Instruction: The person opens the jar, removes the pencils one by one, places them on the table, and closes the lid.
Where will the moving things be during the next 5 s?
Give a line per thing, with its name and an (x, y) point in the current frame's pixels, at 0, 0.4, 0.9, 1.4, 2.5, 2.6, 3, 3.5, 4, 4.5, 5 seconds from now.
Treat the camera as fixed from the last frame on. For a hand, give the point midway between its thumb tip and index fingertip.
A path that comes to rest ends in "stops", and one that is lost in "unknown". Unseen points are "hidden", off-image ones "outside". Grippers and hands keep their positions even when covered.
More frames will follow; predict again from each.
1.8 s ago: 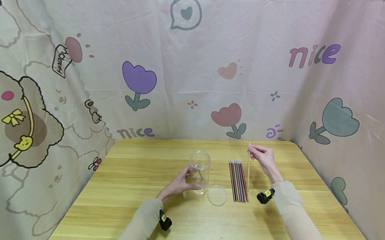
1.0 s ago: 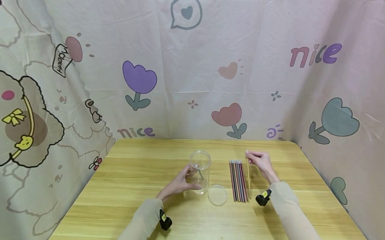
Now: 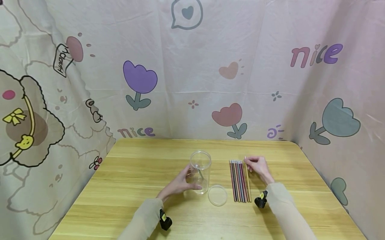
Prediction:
right hand: (242, 162) (241, 164) (241, 165) (240, 165) (241, 165) (241, 164) (241, 158) (234, 151) (220, 148) (205, 155) (196, 164)

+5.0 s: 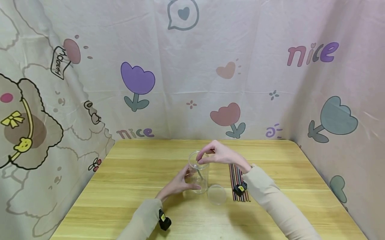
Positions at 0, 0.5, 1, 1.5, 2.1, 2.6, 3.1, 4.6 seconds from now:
green pencil: (200, 175) (200, 175) (199, 174) (198, 169) (199, 161) (203, 155) (208, 150) (243, 145)
right hand: (194, 164) (191, 168) (191, 168) (193, 162) (200, 153) (209, 146) (219, 137) (256, 123)

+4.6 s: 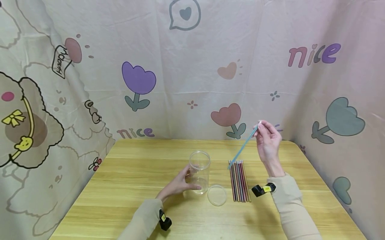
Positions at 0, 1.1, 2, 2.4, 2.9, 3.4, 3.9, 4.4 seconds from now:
green pencil: (244, 145) (250, 160) (251, 172) (251, 174) (250, 176) (250, 177) stops
right hand: (257, 123) (247, 136) (246, 151) (246, 153) (244, 155) (244, 158) (243, 161) (242, 163)

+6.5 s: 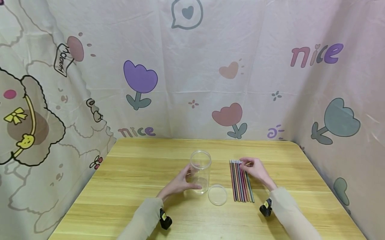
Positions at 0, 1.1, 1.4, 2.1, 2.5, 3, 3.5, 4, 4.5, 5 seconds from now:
clear round jar lid: (218, 195) (218, 195) (218, 195) (217, 195) (218, 195) (221, 185) (222, 173) (224, 161) (217, 155) (209, 156)
right hand: (237, 165) (218, 194) (215, 197) (214, 199) (215, 198) (217, 187) (221, 175) (221, 162) (213, 157) (205, 157)

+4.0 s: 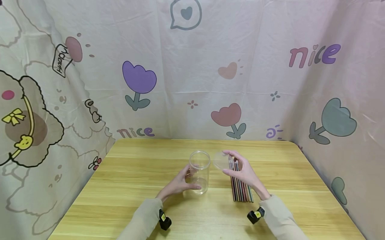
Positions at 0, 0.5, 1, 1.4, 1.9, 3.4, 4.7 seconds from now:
clear round jar lid: (223, 161) (216, 156) (208, 156) (203, 157) stops
right hand: (220, 163) (212, 157) (204, 157) (199, 158) (197, 158) stops

